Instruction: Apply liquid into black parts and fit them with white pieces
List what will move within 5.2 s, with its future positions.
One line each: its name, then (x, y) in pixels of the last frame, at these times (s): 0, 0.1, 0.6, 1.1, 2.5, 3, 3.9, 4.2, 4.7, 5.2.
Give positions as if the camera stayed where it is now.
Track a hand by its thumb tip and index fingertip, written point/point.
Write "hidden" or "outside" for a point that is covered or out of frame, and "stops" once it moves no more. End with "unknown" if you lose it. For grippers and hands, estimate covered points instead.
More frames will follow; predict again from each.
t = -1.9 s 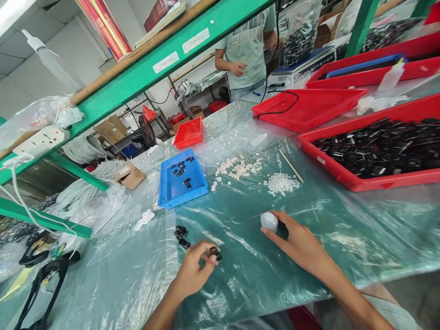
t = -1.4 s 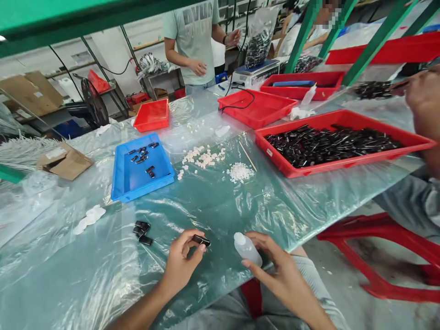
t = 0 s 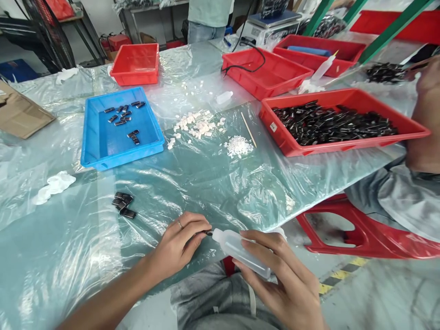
translucent squeeze bottle: (242, 252) (241, 253) (239, 253) (257, 239) (239, 261) (251, 210) (225, 204) stops
small black plastic shell: (208, 233) (207, 234) (207, 232) (204, 233) (208, 239) (198, 231) (197, 234) (198, 229) (199, 232) (198, 236)
small white end cap: hidden hidden hidden hidden hidden hidden hidden hidden (222, 222) (202, 234)
left hand: (203, 233)/(213, 229) (203, 233)/(213, 229) (204, 233)/(213, 228) (209, 238)/(210, 226) (208, 241)/(216, 236) (201, 233)/(212, 229) (197, 235)/(206, 233) (201, 235)/(205, 229) (200, 235)/(208, 232) (203, 238)/(211, 239)
right hand: (243, 260)/(238, 244) (243, 259)/(239, 243) (245, 268)/(234, 252) (254, 248)/(259, 233) (244, 282)/(235, 265) (257, 214)/(246, 201) (213, 127)/(215, 127) (209, 117)/(213, 122) (231, 231)/(221, 229) (214, 242)/(198, 233)

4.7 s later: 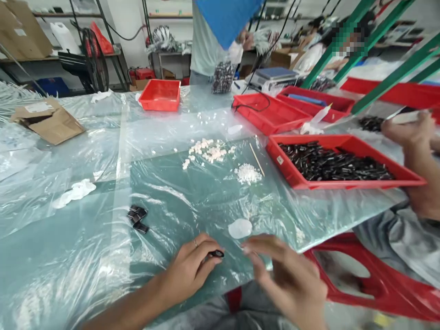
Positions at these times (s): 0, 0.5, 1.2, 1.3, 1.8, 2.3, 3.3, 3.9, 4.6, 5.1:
small black plastic shell: (215, 254) (218, 258) (213, 256) (211, 254) (201, 262) (204, 258) (209, 274) (210, 277) (210, 273) (195, 254)
small white end cap: (243, 246) (221, 256) (215, 254) (212, 252) hidden hidden hidden hidden hidden hidden
small white plastic insert: hidden hidden hidden hidden hidden (228, 277) (219, 277) (221, 283) (219, 276) hidden
left hand: (217, 258)/(224, 255) (220, 261)/(228, 263) (215, 258)/(221, 259) (213, 258)/(217, 263) (215, 271)/(205, 262) (214, 270)/(207, 258) (219, 286)/(214, 277) (223, 296)/(222, 281) (229, 294)/(217, 268) (212, 257)/(198, 248)
right hand: (251, 256)/(244, 251) (231, 267)/(220, 254) (241, 276)/(229, 256) (277, 237)/(266, 224) (251, 186)/(251, 189) (231, 276)/(238, 291) (221, 280)/(227, 292) (223, 282)/(227, 303) (225, 276)/(229, 294) (233, 271)/(234, 290)

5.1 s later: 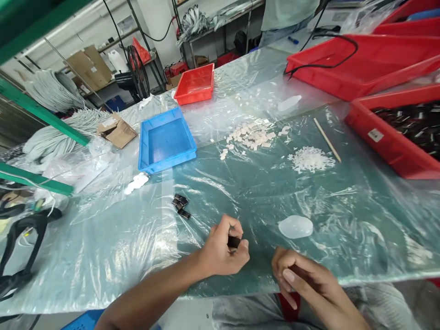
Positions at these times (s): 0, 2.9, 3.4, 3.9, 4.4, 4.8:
translucent squeeze bottle: (296, 226) (310, 252) (301, 258) (295, 261) (300, 268) (299, 276)
small black plastic shell: (234, 242) (179, 148) stops
small black plastic shell: hidden (241, 234) (245, 239) (246, 242) (249, 245) (252, 250)
left hand: (254, 248)/(238, 236) (246, 238)/(245, 230) (245, 241)/(252, 241) (244, 241)/(252, 243) (242, 242)/(254, 245) (245, 246)/(256, 249)
right hand: (281, 268)/(283, 287) (312, 264)/(306, 239) (307, 269)/(307, 252) (300, 273)/(301, 254) (299, 289)/(303, 263) (302, 291)/(302, 267)

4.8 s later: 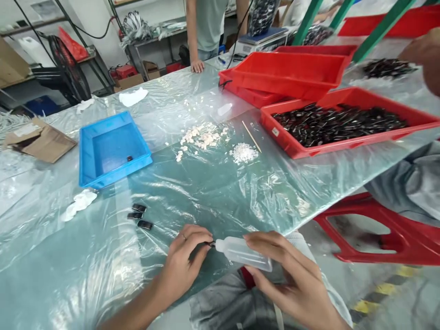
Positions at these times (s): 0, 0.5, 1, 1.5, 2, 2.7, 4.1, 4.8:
translucent squeeze bottle: (243, 253) (243, 256) (243, 248) (251, 237) (249, 235) (241, 255) (231, 206) (231, 206)
small black plastic shell: (210, 244) (210, 245) (210, 244) (204, 245) (208, 237) (209, 243) (202, 237) (199, 235)
left hand: (204, 242)/(212, 242) (205, 243)/(214, 243) (205, 243)/(214, 241) (198, 241)/(213, 243) (205, 238)/(208, 236) (207, 243)/(215, 240) (201, 240)/(207, 237) (199, 239)/(206, 234)
right hand: (248, 265)/(244, 245) (250, 271)/(242, 250) (250, 260)/(245, 240) (256, 243)/(254, 228) (255, 242)/(253, 227) (251, 270)/(240, 249) (237, 159)/(233, 156) (229, 193)/(229, 190)

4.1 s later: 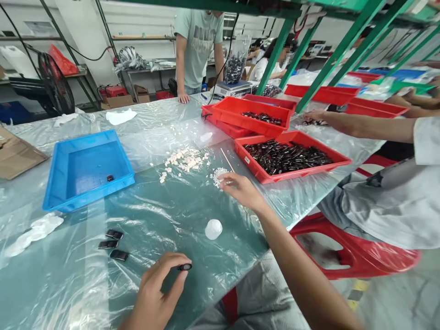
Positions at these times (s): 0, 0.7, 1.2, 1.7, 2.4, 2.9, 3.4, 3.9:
small black plastic shell: (184, 267) (176, 265) (183, 274) (184, 278) (166, 288) (171, 292) (189, 287) (196, 312)
small white end cap: hidden (214, 219) (189, 271) (192, 276) hidden hidden hidden hidden
small white plastic insert: hidden hidden hidden hidden hidden (236, 204) (206, 298) (207, 313)
left hand: (183, 270)/(189, 267) (181, 270)/(189, 263) (186, 277)/(195, 275) (186, 277)/(195, 283) (178, 282)/(186, 282) (186, 291)/(186, 282) (193, 289)/(202, 283) (198, 316)/(189, 313)
right hand: (219, 184)/(215, 181) (211, 219)/(211, 216) (201, 285)/(183, 278) (202, 288)/(191, 295) (224, 186)/(224, 187) (237, 208)/(240, 210) (203, 304)/(206, 299) (209, 322)/(211, 315)

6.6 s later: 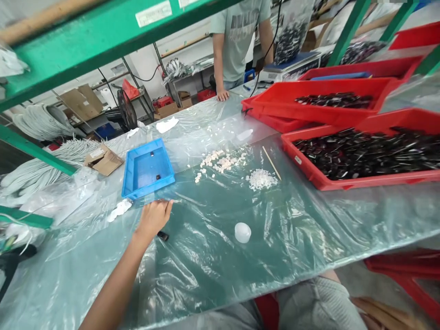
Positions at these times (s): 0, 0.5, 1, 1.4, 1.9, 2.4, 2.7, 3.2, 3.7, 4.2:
translucent squeeze bottle: (243, 233) (243, 233) (257, 254) (249, 269) (246, 276) (248, 281) (248, 283) (248, 275) (256, 270) (249, 273)
small black plastic shell: hidden (175, 216) (214, 245) (217, 254) (222, 259) (223, 262) (223, 263) (224, 263) (217, 259) (220, 260)
left hand: (170, 203)/(167, 211) (177, 218)/(178, 217) (216, 248)/(218, 244) (220, 257)/(217, 256) (222, 261)/(222, 259) (222, 262)/(225, 262) (222, 263)/(224, 264) (222, 262)/(222, 265) (225, 266)/(223, 263) (220, 262)/(226, 262)

